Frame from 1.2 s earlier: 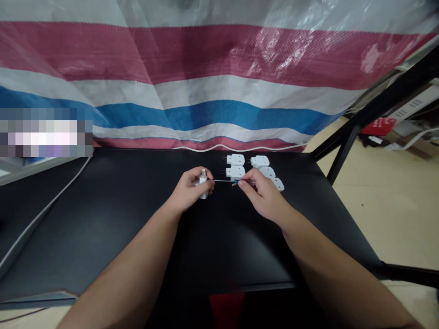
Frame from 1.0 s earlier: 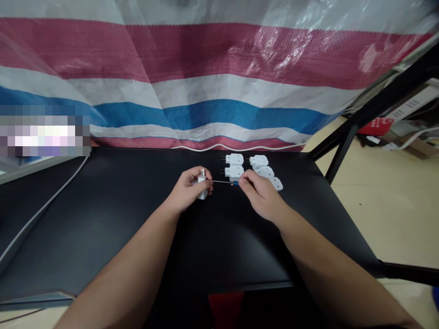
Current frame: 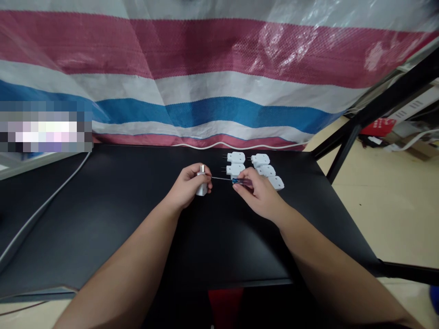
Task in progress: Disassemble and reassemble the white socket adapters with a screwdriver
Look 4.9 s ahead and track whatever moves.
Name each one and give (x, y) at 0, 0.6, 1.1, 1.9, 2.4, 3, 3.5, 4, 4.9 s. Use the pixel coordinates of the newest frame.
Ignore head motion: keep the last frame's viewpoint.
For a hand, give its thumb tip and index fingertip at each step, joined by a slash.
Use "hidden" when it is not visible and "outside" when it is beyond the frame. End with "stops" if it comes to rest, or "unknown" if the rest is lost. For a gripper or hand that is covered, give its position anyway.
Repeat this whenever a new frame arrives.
left hand: (213, 178)/(210, 176) (198, 166)/(197, 165) (203, 169)/(198, 169) (213, 175)/(205, 176) (211, 176)/(204, 175) stops
right hand: (234, 184)/(238, 182) (238, 184)/(237, 180) (237, 185)/(235, 181) (235, 187)/(238, 185) (232, 188)/(239, 191) stops

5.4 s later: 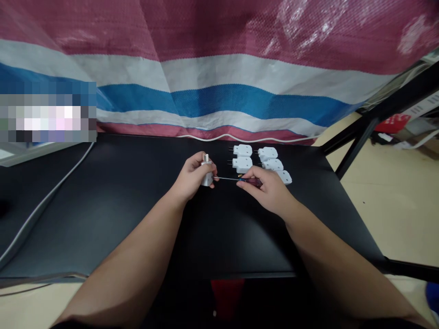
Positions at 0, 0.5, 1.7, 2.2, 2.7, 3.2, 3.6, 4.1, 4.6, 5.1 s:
left hand: (217, 166)/(208, 166) (214, 160)/(211, 163) (220, 165)/(216, 160) (221, 171)/(216, 162) (220, 167)/(216, 163) (220, 164)/(217, 164) stops

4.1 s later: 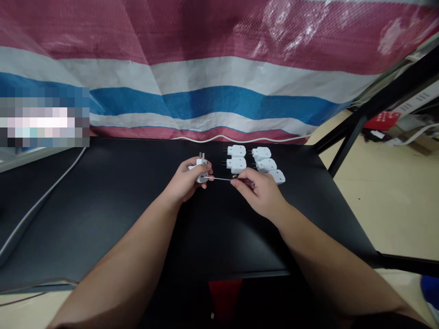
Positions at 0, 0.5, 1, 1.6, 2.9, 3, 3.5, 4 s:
left hand: (212, 166)/(210, 166) (213, 167)/(211, 167) (214, 168)/(211, 168) (215, 171)/(212, 170) (216, 170)/(211, 168) (217, 171)/(212, 169) (205, 160)/(206, 161) (208, 162)/(208, 164)

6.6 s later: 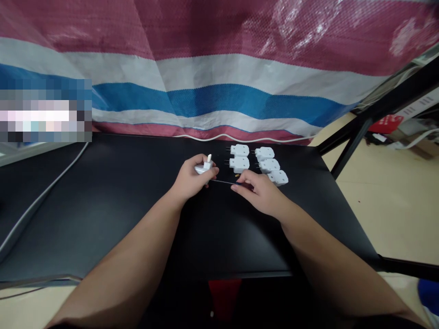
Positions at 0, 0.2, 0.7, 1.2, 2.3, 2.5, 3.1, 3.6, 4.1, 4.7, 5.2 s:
screwdriver with blue and red handle: (233, 184) (231, 185) (230, 186) (233, 188) (227, 187) (228, 189) (228, 187) (226, 196) (225, 196) (217, 200) (217, 201)
white socket adapter with yellow sticker: (204, 167) (204, 168) (206, 169) (207, 169) (205, 168) (207, 170) (205, 168) (197, 155) (202, 159) (201, 156) (199, 157)
left hand: (220, 171)/(214, 168) (221, 173)/(214, 170) (221, 174)/(214, 171) (222, 174)/(216, 171) (221, 175)/(212, 170) (222, 175)/(215, 172) (219, 168)/(213, 167) (201, 155)/(184, 148) (202, 163)/(199, 153) (196, 162)/(200, 155) (196, 162)/(198, 156)
right hand: (232, 187)/(240, 190) (233, 181)/(240, 194) (229, 188)/(237, 193) (231, 193)/(236, 192) (233, 192)/(231, 190) (230, 192)/(232, 193) (226, 189)/(232, 194) (224, 200)/(229, 202) (226, 202)/(225, 199) (226, 202)/(222, 208) (227, 202)/(222, 208)

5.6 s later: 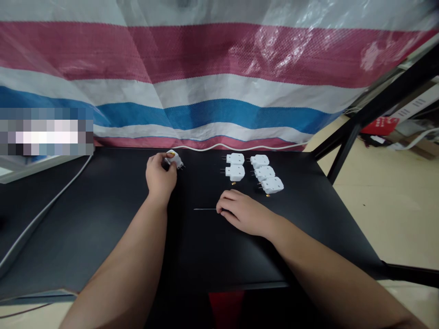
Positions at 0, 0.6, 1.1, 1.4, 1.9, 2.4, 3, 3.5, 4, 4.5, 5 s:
white socket adapter with yellow sticker: (174, 160) (157, 157) stops
white socket adapter body: (235, 173) (235, 173) (234, 173) (223, 182) (219, 188) (219, 188) (219, 186) (214, 179) (208, 177) (208, 177) (205, 173)
white socket adapter cover: hidden hidden hidden (230, 183) (227, 188) (228, 188) (235, 180) (229, 186) (224, 189) (225, 195) (224, 195)
left hand: (173, 163)/(172, 158) (165, 157)/(157, 152) (207, 175)/(207, 174) (223, 194)/(224, 175) (224, 198)/(224, 184) (223, 198)/(223, 184) (224, 200)/(219, 187) (220, 191)/(215, 178) (213, 186)/(211, 172) (214, 187)/(212, 173) (216, 183)/(209, 168)
right hand: (224, 210)/(220, 216) (242, 182)/(237, 170) (240, 182)/(239, 178) (232, 191)/(228, 172) (228, 196)/(223, 180) (228, 197)/(224, 182) (234, 189)/(231, 182) (233, 189)/(229, 188) (228, 193)/(228, 190) (226, 192)/(227, 194) (226, 195)/(227, 190)

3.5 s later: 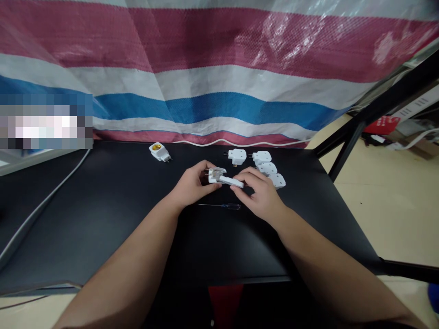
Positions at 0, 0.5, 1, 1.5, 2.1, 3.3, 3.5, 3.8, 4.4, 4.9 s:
white socket adapter body: (215, 175) (210, 172) (210, 173) (207, 168) (217, 176) (221, 181) (220, 177) (220, 178) (221, 179) (212, 171)
white socket adapter cover: (232, 182) (226, 185) (227, 191) (226, 191) (224, 196) stops
left hand: (222, 187)/(217, 174) (215, 182)/(213, 168) (215, 183)/(213, 169) (217, 179)/(210, 164) (218, 170)/(216, 166) (225, 190)/(226, 171) (224, 187)/(225, 167) (224, 187)/(225, 167) (224, 188)/(225, 169) (219, 179)/(214, 163)
right hand: (235, 185)/(231, 184) (230, 189)/(229, 186) (227, 188)/(229, 191) (227, 191)/(228, 187) (231, 188)/(229, 173) (234, 186)/(227, 185) (232, 190)/(228, 188) (228, 190)/(232, 192) (227, 189)/(233, 188) (239, 188)/(232, 184)

